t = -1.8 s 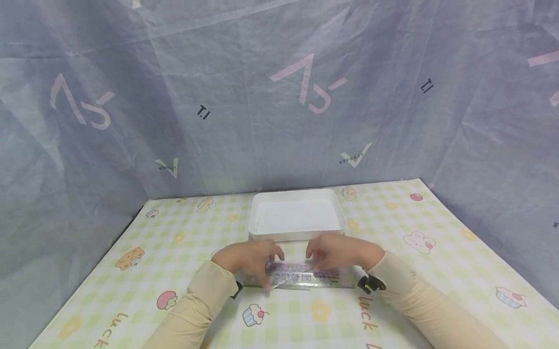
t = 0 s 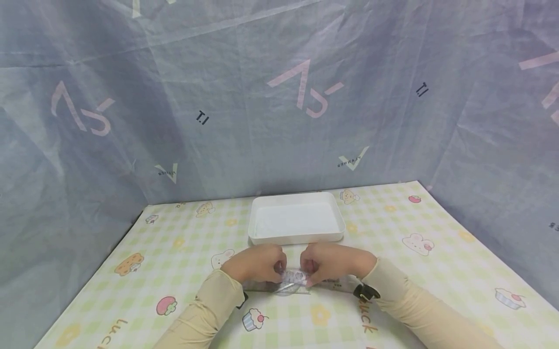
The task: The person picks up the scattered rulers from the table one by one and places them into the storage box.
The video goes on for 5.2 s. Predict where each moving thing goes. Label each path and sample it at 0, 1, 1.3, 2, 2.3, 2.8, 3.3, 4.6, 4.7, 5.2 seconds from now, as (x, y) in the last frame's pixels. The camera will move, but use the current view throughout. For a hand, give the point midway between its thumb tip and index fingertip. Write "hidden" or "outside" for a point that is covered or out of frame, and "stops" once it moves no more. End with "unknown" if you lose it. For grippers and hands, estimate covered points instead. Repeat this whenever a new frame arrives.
clear wavy-edged ruler: (304, 279) (299, 275) (298, 273) (298, 260) (298, 255) (298, 251) (297, 244) (296, 228) stops
left hand: (282, 275) (278, 275) (274, 271) (279, 260) (276, 254) (273, 249) (271, 243) (265, 227) (265, 227) (268, 232)
right hand: (306, 280) (310, 279) (312, 274) (316, 259) (318, 254) (320, 252) (328, 250) (326, 232) stops

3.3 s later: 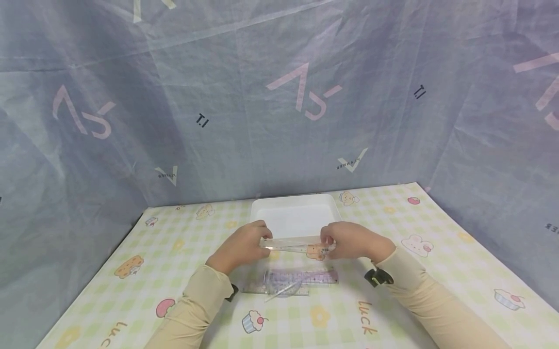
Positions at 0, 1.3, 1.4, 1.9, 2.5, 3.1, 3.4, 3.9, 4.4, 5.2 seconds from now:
clear wavy-edged ruler: (297, 245) (295, 229) (295, 229) (297, 229) (297, 234) stops
left hand: (271, 245) (265, 229) (265, 229) (267, 233) (269, 239) (271, 240) (273, 238) (280, 241) (282, 260) (277, 273)
right hand: (327, 252) (325, 234) (326, 233) (327, 232) (326, 234) (325, 235) (324, 234) (316, 234) (313, 253) (329, 276)

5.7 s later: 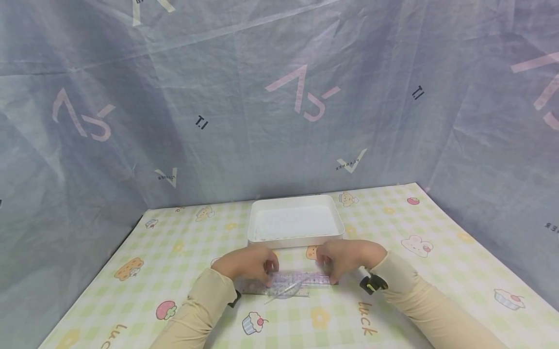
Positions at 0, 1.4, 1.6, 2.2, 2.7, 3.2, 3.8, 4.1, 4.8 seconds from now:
clear triangular set square: (287, 286) (294, 280) (295, 279) (296, 277) (296, 277) (296, 276) (296, 276) (296, 276) (296, 263)
left hand: (274, 280) (284, 276) (284, 275) (287, 283) (286, 287) (285, 287) (284, 286) (283, 286) (285, 270)
right hand: (328, 278) (318, 272) (317, 272) (319, 271) (319, 273) (319, 274) (319, 273) (318, 274) (320, 259)

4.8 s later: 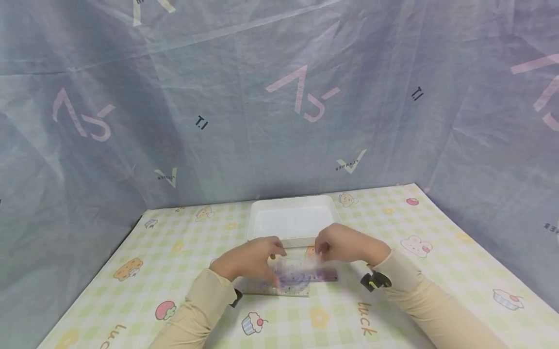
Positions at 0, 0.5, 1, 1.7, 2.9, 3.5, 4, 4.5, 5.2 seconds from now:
clear triangular set square: (296, 264) (294, 243) (291, 233) (293, 235) (293, 236) (291, 233) stops
left hand: (284, 270) (282, 252) (280, 241) (276, 237) (274, 240) (275, 243) (279, 247) (287, 261) (286, 277)
right hand: (320, 259) (320, 245) (318, 237) (317, 241) (317, 237) (316, 238) (315, 237) (307, 250) (313, 276)

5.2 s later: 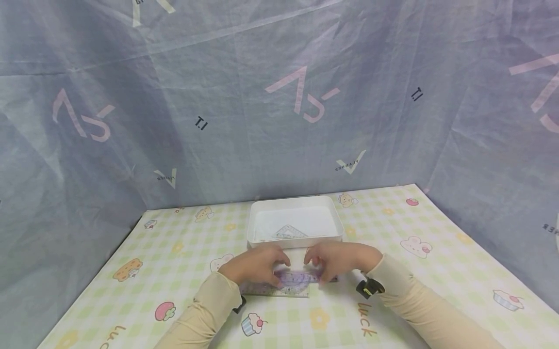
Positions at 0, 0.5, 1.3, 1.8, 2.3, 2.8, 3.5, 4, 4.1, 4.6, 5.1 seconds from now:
clear bluish protractor: (292, 281) (293, 281) (296, 282) (296, 282) (299, 279) (298, 273) (297, 251) (295, 237) (296, 235) stops
left hand: (286, 277) (286, 285) (286, 285) (286, 285) (289, 281) (291, 276) (290, 252) (288, 244) stops
right hand: (313, 276) (316, 279) (316, 279) (316, 280) (315, 280) (314, 272) (308, 248) (305, 240) (305, 239) (305, 242) (305, 244)

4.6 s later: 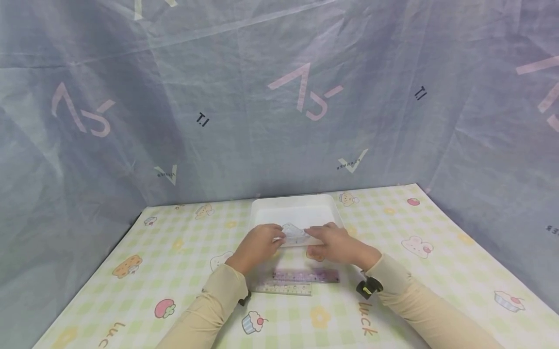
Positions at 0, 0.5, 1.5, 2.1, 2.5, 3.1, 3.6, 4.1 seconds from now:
left hand: (286, 240) (288, 244) (293, 253) (292, 277) stops
right hand: (307, 241) (306, 243) (302, 250) (308, 271) (313, 275) stops

